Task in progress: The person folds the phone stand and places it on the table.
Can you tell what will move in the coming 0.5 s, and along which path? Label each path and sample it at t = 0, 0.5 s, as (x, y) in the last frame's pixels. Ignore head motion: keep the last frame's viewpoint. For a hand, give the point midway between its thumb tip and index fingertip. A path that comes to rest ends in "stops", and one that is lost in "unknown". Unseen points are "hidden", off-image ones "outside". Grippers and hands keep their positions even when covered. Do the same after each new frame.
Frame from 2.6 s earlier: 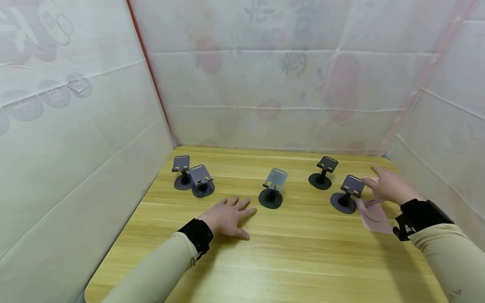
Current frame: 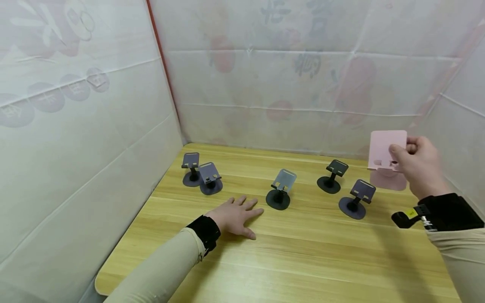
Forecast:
pink folding phone stand: (387, 159) (335, 151)
right hand: (394, 144) (341, 138)

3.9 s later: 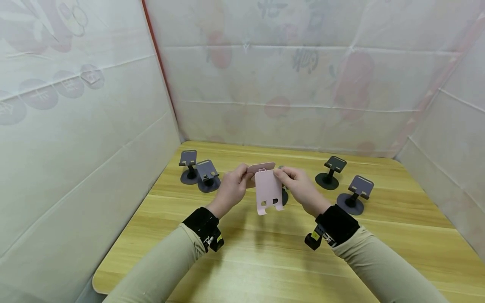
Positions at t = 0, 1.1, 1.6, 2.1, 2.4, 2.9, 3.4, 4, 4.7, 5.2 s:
right hand: (275, 179) (272, 182) (273, 182) (270, 191) (268, 197) (268, 203) (269, 202) (269, 203) (268, 202) (267, 200)

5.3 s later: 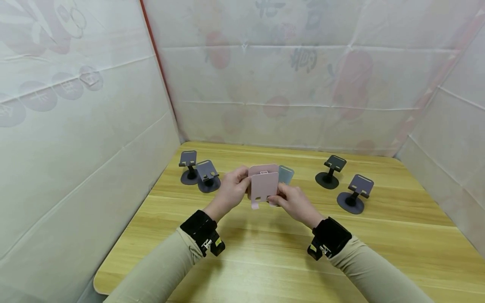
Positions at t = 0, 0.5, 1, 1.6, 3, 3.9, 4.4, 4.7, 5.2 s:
pink folding phone stand: (264, 185) (263, 186) (264, 189) (267, 192) (309, 207) (326, 227) (327, 232) stops
left hand: (251, 180) (250, 179) (251, 182) (255, 185) (233, 211) unknown
right hand: (267, 200) (266, 203) (272, 198) (277, 196) (322, 209) (336, 224) (336, 230) stops

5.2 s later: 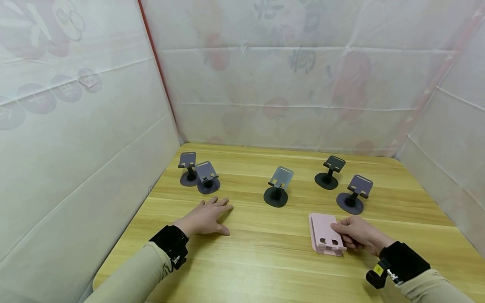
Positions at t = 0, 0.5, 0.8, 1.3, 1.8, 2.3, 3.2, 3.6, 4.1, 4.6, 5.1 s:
right hand: (336, 233) (336, 233) (333, 232) (324, 205) (306, 181) (295, 172) (285, 177) (286, 180) (287, 177) stops

